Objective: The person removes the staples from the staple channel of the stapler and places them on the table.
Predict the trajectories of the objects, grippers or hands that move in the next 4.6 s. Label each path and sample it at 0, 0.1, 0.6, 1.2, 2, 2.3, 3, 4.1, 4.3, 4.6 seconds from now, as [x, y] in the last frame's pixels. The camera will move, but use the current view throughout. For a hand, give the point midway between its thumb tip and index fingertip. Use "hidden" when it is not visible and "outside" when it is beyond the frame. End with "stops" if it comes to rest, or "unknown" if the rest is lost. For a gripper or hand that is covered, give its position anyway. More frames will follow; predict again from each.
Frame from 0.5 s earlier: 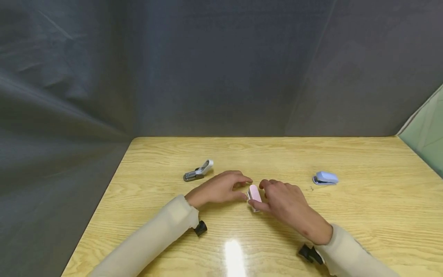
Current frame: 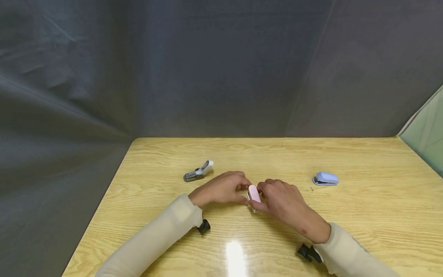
pink stapler: [254, 197] [254, 197] [250, 199] [251, 202] [252, 202] [253, 202] [257, 203] stops
left hand: [253, 199] [254, 199] [251, 202] [249, 208] stops
right hand: [260, 201] [260, 202] [258, 203] [261, 206] [258, 204] [259, 202] [266, 200] [276, 197] [277, 193] [269, 195]

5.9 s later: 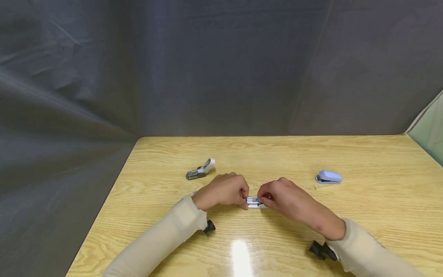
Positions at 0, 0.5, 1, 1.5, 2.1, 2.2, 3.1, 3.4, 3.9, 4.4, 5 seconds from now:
strip of staples: hidden hidden hidden hidden hidden hidden hidden hidden hidden [250, 198] [255, 213]
right hand: [264, 201] [264, 201] [262, 201] [259, 203] [256, 204] [256, 204] [256, 202] [256, 202] [255, 202] [260, 200] [264, 215]

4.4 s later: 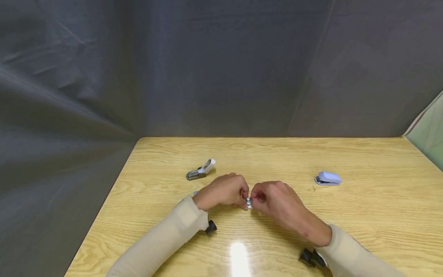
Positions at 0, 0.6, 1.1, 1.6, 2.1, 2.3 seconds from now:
pink stapler: [250, 205] [255, 202] [263, 201] stops
strip of staples: [251, 199] [256, 213] [256, 221] [259, 226] stops
left hand: [251, 208] [251, 208] [250, 207] [250, 208] [252, 208] [262, 201]
right hand: [260, 200] [264, 215] [264, 220] [268, 225] [269, 227] [273, 226]

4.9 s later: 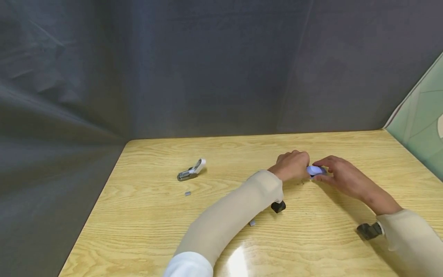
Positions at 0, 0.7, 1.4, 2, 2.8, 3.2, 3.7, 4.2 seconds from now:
blue stapler: [316, 172] [316, 172] [316, 172] [319, 172] [322, 170] stops
right hand: [320, 173] [319, 174] [320, 173] [329, 171] [330, 169] [333, 168] [332, 164] [339, 152]

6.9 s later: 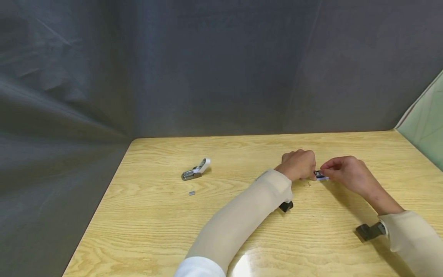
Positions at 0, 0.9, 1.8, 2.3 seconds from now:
blue stapler: [323, 176] [321, 176] [326, 174] [334, 172]
strip of staples: hidden [321, 171] [326, 183] [322, 193]
right hand: [327, 172] [327, 171] [334, 183] [331, 192]

